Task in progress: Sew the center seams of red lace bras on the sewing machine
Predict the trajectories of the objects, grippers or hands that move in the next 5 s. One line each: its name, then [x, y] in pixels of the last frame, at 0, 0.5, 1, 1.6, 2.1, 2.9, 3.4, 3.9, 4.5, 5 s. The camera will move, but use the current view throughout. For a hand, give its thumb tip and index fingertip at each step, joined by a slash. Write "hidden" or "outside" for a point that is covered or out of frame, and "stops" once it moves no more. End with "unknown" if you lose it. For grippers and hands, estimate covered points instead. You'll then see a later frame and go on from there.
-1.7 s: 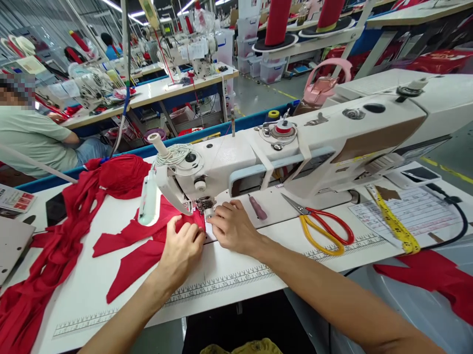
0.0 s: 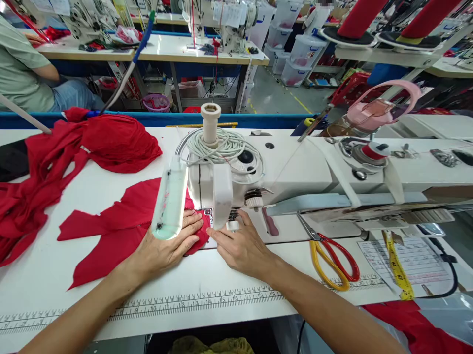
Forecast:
red lace bra: [133, 224] [132, 217] [131, 215] [129, 226] [156, 261] [181, 284] [181, 262] [184, 250] [188, 253] [191, 251]
left hand: [191, 235]/[204, 222] [187, 230]/[201, 223] [191, 222]/[200, 219] [199, 233]/[189, 242] [165, 290]/[174, 278] [12, 325]/[44, 295] [176, 287]/[191, 272] [178, 272]/[186, 245] [179, 275]/[189, 247] [177, 278]/[189, 245]
right hand: [220, 237]/[208, 233] [222, 231]/[207, 228] [223, 228]/[220, 230] [225, 225]/[219, 229] [193, 286]/[198, 273] [346, 287]/[294, 266] [205, 280]/[183, 274] [206, 281]/[188, 243] [212, 283]/[190, 246] [218, 291]/[196, 250]

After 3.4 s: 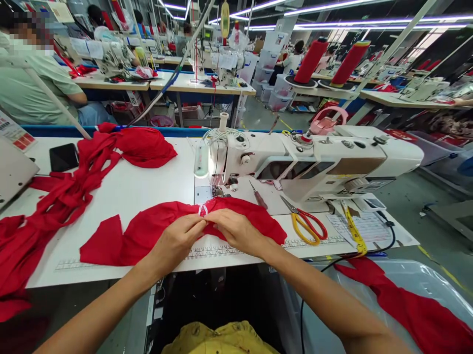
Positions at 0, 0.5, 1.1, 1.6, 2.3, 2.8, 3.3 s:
left hand: [198, 231]/[207, 223] [196, 229]/[201, 212] [196, 234]/[203, 215] [194, 237]/[202, 215] [192, 250]/[203, 216] [189, 251]/[203, 216] [188, 249]/[203, 215]
right hand: [218, 225]/[203, 220] [217, 234]/[203, 208] [221, 237]/[205, 210] [226, 241]/[209, 215] [231, 243]/[209, 215] stops

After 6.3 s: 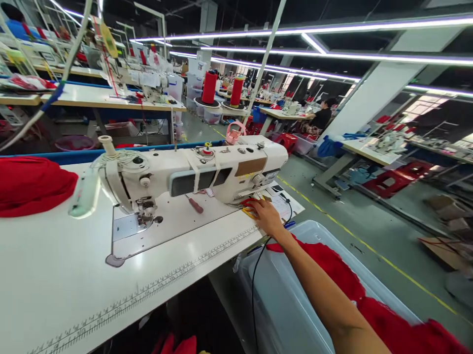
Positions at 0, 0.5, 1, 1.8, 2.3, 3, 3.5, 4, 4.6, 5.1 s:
red lace bra: hidden hidden [127, 257] [136, 255] [140, 250] [139, 253] [138, 253] [139, 251] [139, 252] [134, 249]

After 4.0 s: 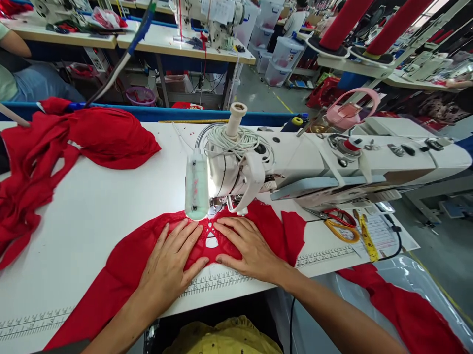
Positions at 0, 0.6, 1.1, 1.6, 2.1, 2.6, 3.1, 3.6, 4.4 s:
left hand: [205, 256]/[204, 226] [204, 255]/[204, 226] [207, 273]/[217, 258] [191, 300]/[203, 283] unknown
right hand: [218, 256]/[214, 225] [218, 258]/[213, 226] [229, 254]/[219, 251] [240, 263]/[229, 258] [218, 260]/[208, 261] [220, 260]/[208, 258] [207, 263]/[201, 245] [218, 261]/[210, 258] [255, 246]/[243, 240]

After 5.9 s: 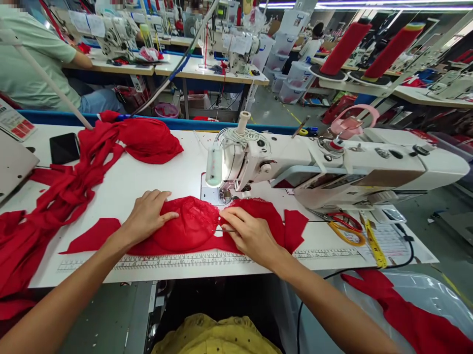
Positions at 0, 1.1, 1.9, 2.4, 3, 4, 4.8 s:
red lace bra: [214, 224] [257, 267] [267, 260] [267, 261] [267, 261] [278, 267] [272, 248]
awl with mauve handle: hidden hidden [273, 277] [264, 283] [264, 284] [291, 286] [257, 271]
left hand: [177, 209]/[171, 196] [229, 261]/[231, 249] [260, 272]/[240, 237] [255, 267]/[240, 238] [254, 271]/[241, 241] [262, 274]/[247, 244] [258, 282]/[240, 242]
right hand: [226, 224]/[219, 214] [275, 257]/[261, 249] [273, 279]/[276, 302] [265, 288]/[275, 314] [265, 289]/[274, 315] [325, 297]/[320, 328] [258, 281]/[260, 280]

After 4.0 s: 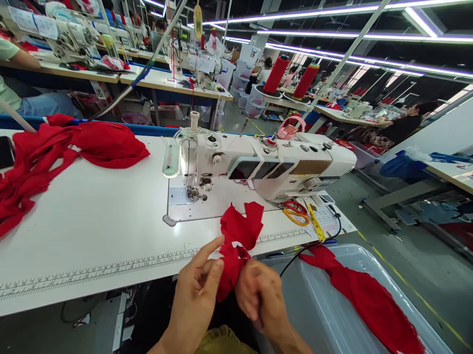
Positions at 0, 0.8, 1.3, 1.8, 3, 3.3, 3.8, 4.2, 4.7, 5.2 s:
red lace bra: [235, 248] [230, 232] [241, 229] [231, 259] [221, 233] [224, 236] stops
awl with mauve handle: [244, 260] [217, 254] [216, 241] hidden [222, 240] [225, 241] [225, 241] [225, 244] [229, 277] [228, 276]
left hand: [218, 253]/[211, 235] [217, 262]/[204, 233] unknown
right hand: [267, 260]/[267, 289] [217, 261]/[221, 263] [218, 249]/[217, 252] [241, 223]/[238, 232] [219, 245]/[216, 245] [217, 258]/[226, 255] [220, 254]/[223, 256] [225, 250]/[220, 252] stops

